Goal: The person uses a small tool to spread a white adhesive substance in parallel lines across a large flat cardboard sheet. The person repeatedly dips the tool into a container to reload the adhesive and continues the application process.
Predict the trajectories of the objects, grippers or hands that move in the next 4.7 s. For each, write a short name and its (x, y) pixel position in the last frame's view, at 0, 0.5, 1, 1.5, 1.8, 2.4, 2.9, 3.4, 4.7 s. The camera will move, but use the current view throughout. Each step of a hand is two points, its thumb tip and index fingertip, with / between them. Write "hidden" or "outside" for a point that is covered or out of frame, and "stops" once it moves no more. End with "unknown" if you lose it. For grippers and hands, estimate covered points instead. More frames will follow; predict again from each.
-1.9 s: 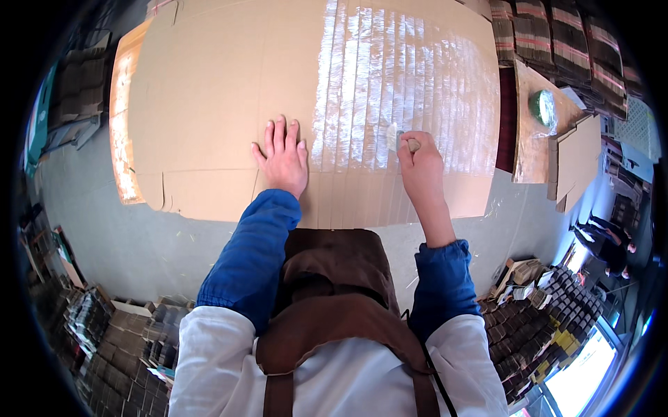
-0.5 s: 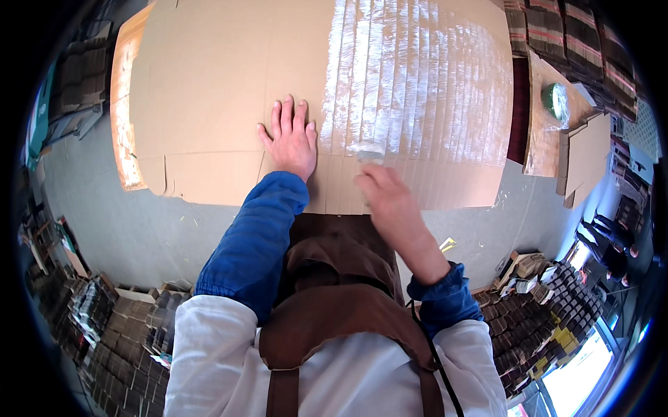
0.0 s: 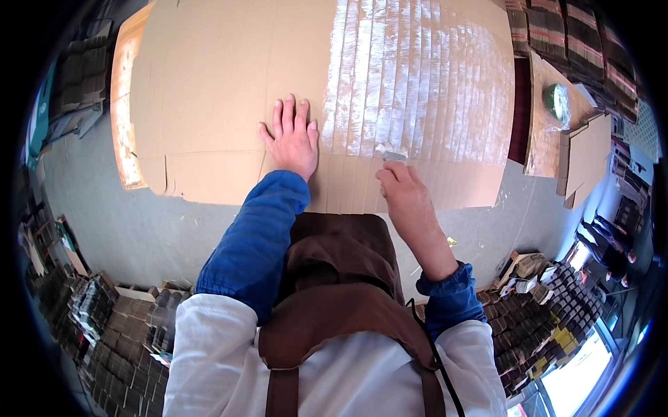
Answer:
glue brush with wooden handle: (394, 157) (386, 135) (382, 101) (412, 83) (369, 139) (446, 153) (422, 162) (442, 161) (497, 106)
right hand: (387, 192)/(377, 180) (372, 169)/(366, 154) (368, 140)/(360, 128) (407, 107)/(403, 95) (365, 168)/(358, 152) (440, 178)/(438, 165) (424, 193)/(415, 181) (443, 187)/(437, 175) (499, 120)/(501, 107)

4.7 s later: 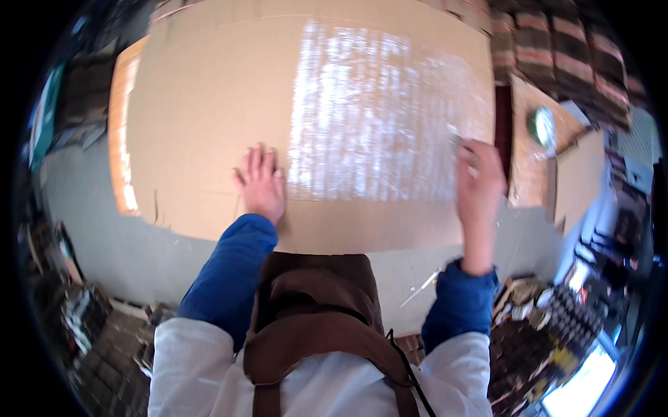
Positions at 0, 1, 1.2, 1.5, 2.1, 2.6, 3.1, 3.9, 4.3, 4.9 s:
glue brush with wooden handle: (461, 145) (447, 189) (443, 202) (434, 223) (332, 178) (315, 146) (424, 153) (564, 140) (551, 136) (547, 135)
right hand: (464, 160)/(465, 145) outside outside (457, 241)/(455, 225) (332, 176)/(338, 177) (324, 138)/(330, 137) (428, 150)/(431, 151) (573, 140)/(571, 140) (554, 139)/(555, 138) (549, 133)/(549, 134)

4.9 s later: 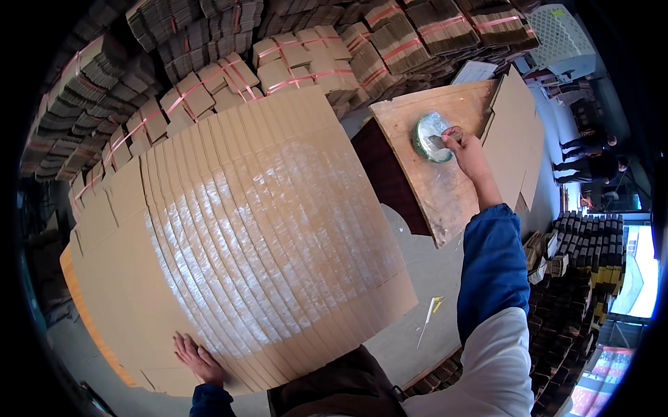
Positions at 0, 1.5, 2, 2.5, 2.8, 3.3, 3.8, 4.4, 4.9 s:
glue brush with wooden handle: (443, 141) (403, 157) (243, 175) (168, 203) (167, 201) (162, 203) (154, 201) (165, 204) (160, 199)
left hand: (199, 349)/(184, 336) (198, 349)/(186, 334) (151, 292)/(145, 278) (163, 277)/(155, 257) (163, 276)/(155, 257) unknown
right hand: (443, 138)/(444, 137) (440, 142)/(435, 138) (274, 154)/(264, 151) (177, 184)/(173, 184) (173, 185)/(172, 186) (162, 194)/(165, 191) (154, 192)/(159, 190) (159, 194)/(166, 189) (151, 195)/(160, 187)

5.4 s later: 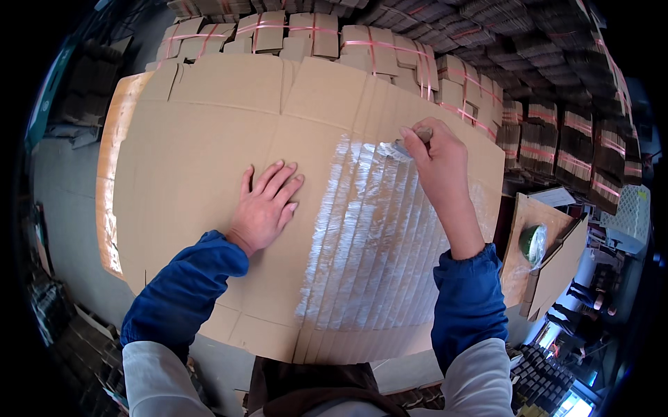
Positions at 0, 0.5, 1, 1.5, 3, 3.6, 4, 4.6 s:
glue brush with wooden handle: (402, 146) (400, 148) (392, 142) (374, 137) (362, 134) (359, 131) (373, 138) (369, 170)
right hand: (403, 134)/(416, 139) (402, 135)/(416, 140) (387, 126)/(402, 130) (370, 122)/(386, 123) (380, 129)/(377, 130) (374, 119)/(374, 120) (380, 126)/(383, 127) (365, 170)/(372, 163)

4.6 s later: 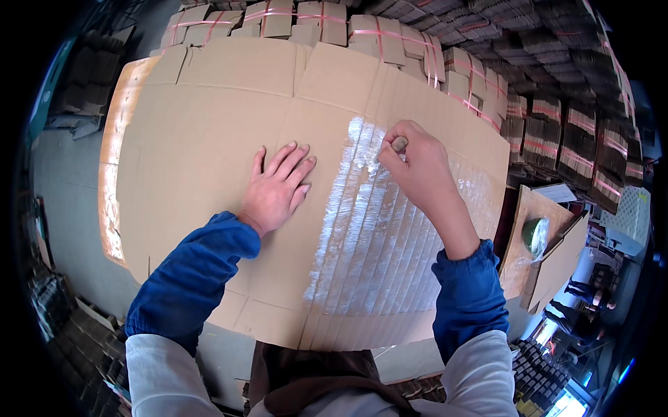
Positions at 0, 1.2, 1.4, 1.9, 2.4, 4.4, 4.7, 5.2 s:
glue brush with wooden handle: (382, 152) (374, 186) (370, 197) (364, 183) (405, 198) (424, 143) (419, 140) (402, 129)
right hand: (378, 153)/(386, 146) (386, 189)/(393, 183) (382, 205)/(390, 200) (380, 191)/(385, 186) (408, 207)/(414, 200) (420, 133)/(426, 133) (423, 130)/(426, 127) (408, 132)/(401, 126)

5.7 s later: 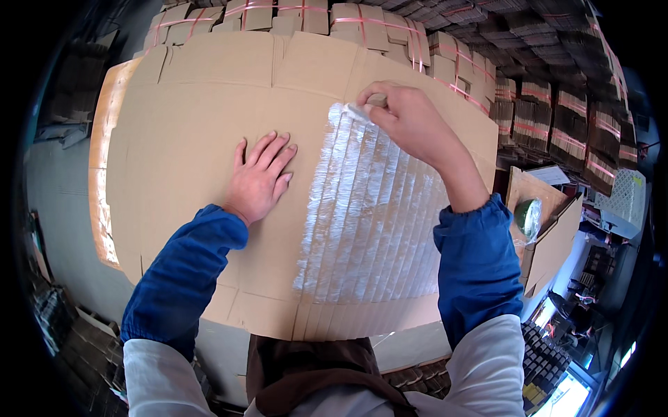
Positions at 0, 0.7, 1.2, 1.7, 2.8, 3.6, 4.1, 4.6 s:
glue brush with wooden handle: (360, 111) (450, 147) (461, 152) (415, 171) (405, 211) (426, 250) (399, 225) (390, 229)
right hand: (384, 111)/(377, 109) (463, 156)/(459, 149) (464, 153)/(461, 146) (422, 188)/(423, 178) (416, 216)/(418, 207) (432, 257)/(437, 247) (403, 230)/(407, 223) (392, 232)/(398, 224)

